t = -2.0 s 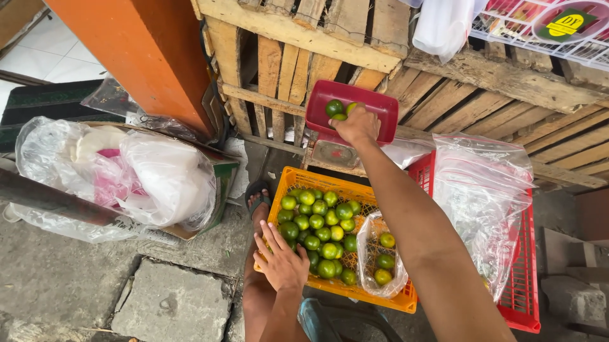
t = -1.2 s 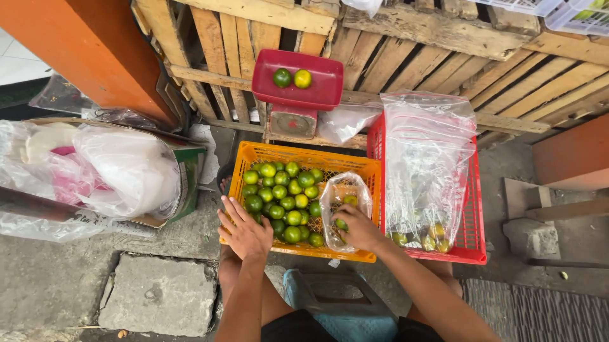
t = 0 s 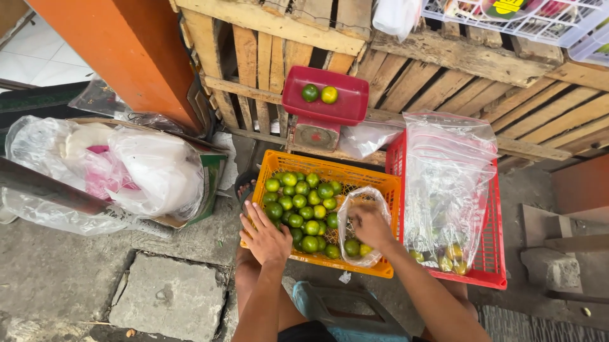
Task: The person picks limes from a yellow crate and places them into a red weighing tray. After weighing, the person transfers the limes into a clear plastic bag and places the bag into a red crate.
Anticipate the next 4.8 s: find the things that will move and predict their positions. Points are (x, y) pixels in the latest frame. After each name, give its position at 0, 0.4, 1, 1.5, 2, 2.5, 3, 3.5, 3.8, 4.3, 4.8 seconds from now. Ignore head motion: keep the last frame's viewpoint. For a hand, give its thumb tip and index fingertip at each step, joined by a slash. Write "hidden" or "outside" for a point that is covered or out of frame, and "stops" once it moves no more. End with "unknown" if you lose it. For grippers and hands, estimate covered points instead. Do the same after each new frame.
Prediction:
yellow-green lime: (329, 95) (329, 95) (346, 88) (372, 222) (370, 217) (352, 234) stops
dark green lime: (310, 93) (310, 93) (310, 93) (310, 93) (310, 93) (310, 93) (310, 93) (311, 92) (312, 89) (371, 195) (355, 220)
right hand: (354, 221)/(347, 218) (335, 112)/(337, 98) (338, 97)/(345, 79) (368, 229)/(363, 220) (364, 221)/(369, 211) (371, 229)/(362, 220) (356, 213)/(355, 214) (312, 99)/(312, 82) (308, 98)/(307, 81) (363, 201)/(362, 200) (365, 221)/(359, 215)

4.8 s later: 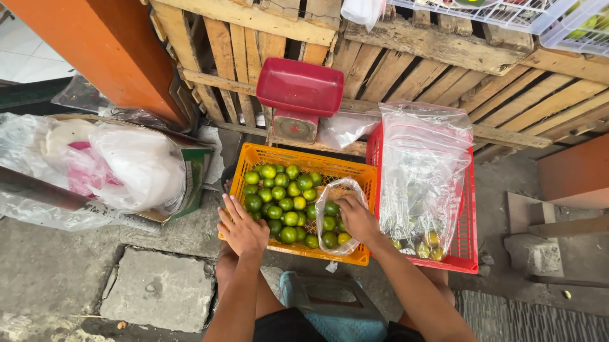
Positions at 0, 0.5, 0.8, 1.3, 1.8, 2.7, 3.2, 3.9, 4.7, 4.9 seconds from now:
dark green lime: (331, 208) (332, 205) (332, 205) (332, 205) (336, 205) (349, 211) (349, 215) (352, 214) hidden hidden
clear zip bag holding limes: (341, 218) (339, 217) (339, 219) (337, 220) (339, 217) (349, 225) (349, 231) (350, 229) (340, 228) (350, 229)
left hand: (257, 224)/(231, 197) (255, 224)/(229, 198) (257, 224)/(230, 198) (328, 245)/(309, 243) (323, 226)/(317, 225) (325, 235)/(323, 240) (326, 248)/(321, 248) (317, 239)/(318, 231) (299, 241)/(300, 244) (317, 249)/(316, 240)
right hand: (341, 209)/(335, 203) (356, 200)/(349, 198) (355, 199)/(355, 189) (352, 197)/(346, 179) (351, 190)/(349, 179) (373, 201)/(373, 202) (372, 220)/(373, 218) (382, 215)/(375, 217) (383, 222)/(386, 219) (398, 222)/(395, 221)

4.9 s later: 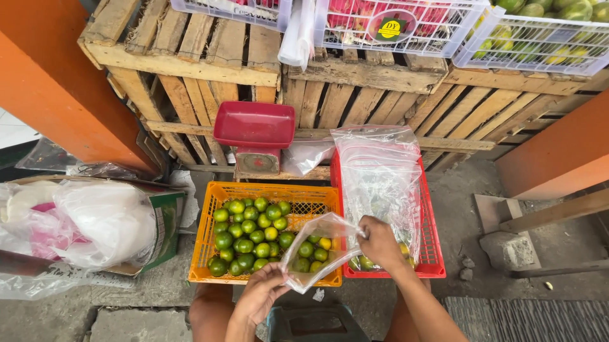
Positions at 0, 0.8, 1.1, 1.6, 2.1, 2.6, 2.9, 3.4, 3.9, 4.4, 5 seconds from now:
clear zip bag holding limes: (319, 251) (315, 260) (322, 253) (317, 255) (323, 263) (319, 259) (324, 257) (326, 255) (316, 255) (320, 257) (326, 254)
left hand: (287, 276)/(286, 268) (284, 275)/(274, 285) (285, 274)/(285, 272) (276, 285)/(271, 287) (299, 290)/(295, 284) (271, 292)/(267, 291) (290, 287)/(284, 288) (284, 291)/(277, 292) (253, 279)/(250, 291) (267, 284)/(263, 285) (266, 289)/(269, 285)
right hand: (361, 238)/(358, 237) (350, 241)/(350, 240) (358, 233)/(350, 235) (373, 246)/(372, 241) (357, 266)/(350, 253) (383, 251)/(379, 243) (369, 246)/(362, 246) (379, 252)/(384, 254) (388, 246)/(389, 249) (391, 247)/(400, 262) (398, 240)/(392, 236)

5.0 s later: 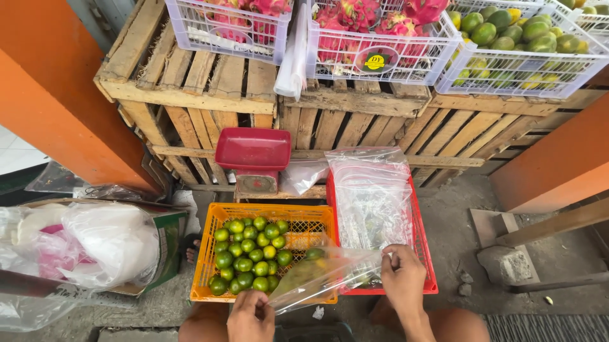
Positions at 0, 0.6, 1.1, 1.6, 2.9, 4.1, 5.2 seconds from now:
clear zip bag holding limes: (322, 273) (313, 271) (313, 262) (314, 264) (314, 261) (307, 264) (313, 253)
left hand: (265, 307)/(268, 304) (274, 289)/(275, 284) (263, 276)/(266, 270) (272, 294)/(276, 288) (268, 296)/(272, 284) (266, 284)/(270, 282) (277, 265)/(280, 266)
right hand: (390, 258)/(384, 254) (364, 264)/(357, 258) (379, 234)/(372, 229) (370, 231)/(365, 222) (380, 225)/(374, 215) (346, 216)/(344, 209) (352, 202)/(353, 198)

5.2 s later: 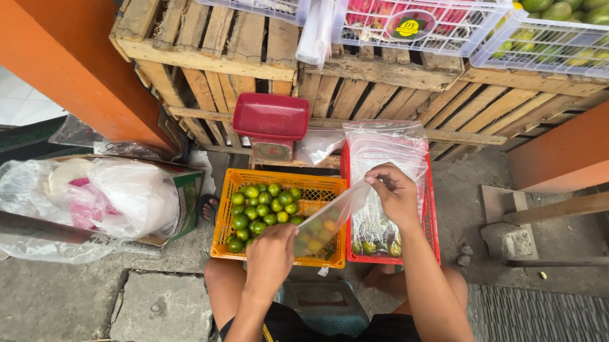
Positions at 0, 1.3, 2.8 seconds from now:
clear zip bag holding limes: (326, 224) (390, 153) (370, 166)
bunch of empty clear zip bags: (385, 174) (422, 111) (384, 145)
left hand: (292, 233)/(294, 233) (400, 84)/(397, 91) (360, 181)/(359, 176)
right hand: (367, 178)/(368, 175) (411, 156)/(411, 150) (383, 180)/(379, 178)

